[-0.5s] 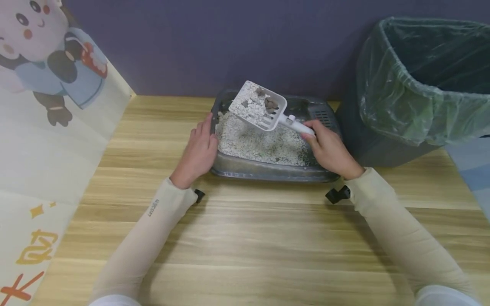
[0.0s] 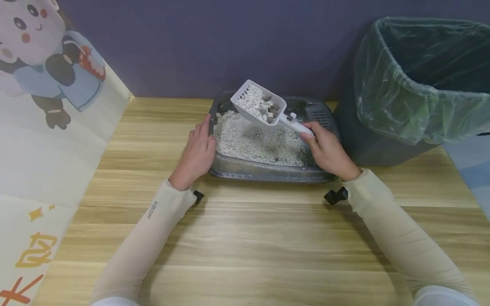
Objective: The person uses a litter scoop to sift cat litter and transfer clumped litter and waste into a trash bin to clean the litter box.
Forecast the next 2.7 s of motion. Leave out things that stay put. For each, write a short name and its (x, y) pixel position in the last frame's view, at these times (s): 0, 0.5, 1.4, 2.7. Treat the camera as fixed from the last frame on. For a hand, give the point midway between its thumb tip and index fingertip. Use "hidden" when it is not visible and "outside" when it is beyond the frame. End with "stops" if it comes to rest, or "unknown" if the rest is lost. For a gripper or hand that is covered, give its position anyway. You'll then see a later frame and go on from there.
white slotted litter scoop: (269, 109) (268, 116) (272, 119) (270, 120)
bunch of brown and white litter clumps: (267, 109) (269, 112) (263, 123) (263, 121)

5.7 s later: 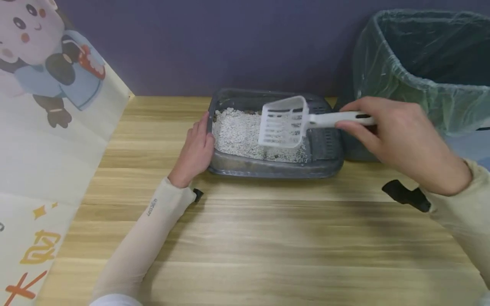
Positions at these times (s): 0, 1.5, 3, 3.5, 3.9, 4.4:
white slotted litter scoop: hidden (275, 127) (247, 118) (248, 118) (258, 113) (264, 104)
bunch of brown and white litter clumps: hidden hidden hidden (233, 116) (243, 110) (254, 100)

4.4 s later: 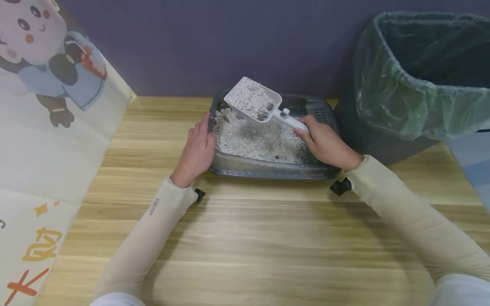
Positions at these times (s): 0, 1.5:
bunch of brown and white litter clumps: (254, 101) (266, 105)
right hand: (300, 128) (307, 120)

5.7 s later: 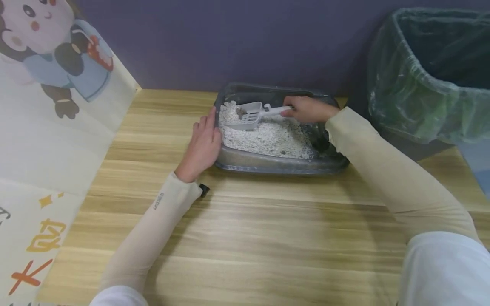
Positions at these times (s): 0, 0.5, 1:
white slotted litter scoop: (253, 115) (252, 117) (265, 114)
small bunch of brown litter clumps: (240, 112) (241, 116) (257, 113)
right hand: (284, 112) (282, 116) (297, 111)

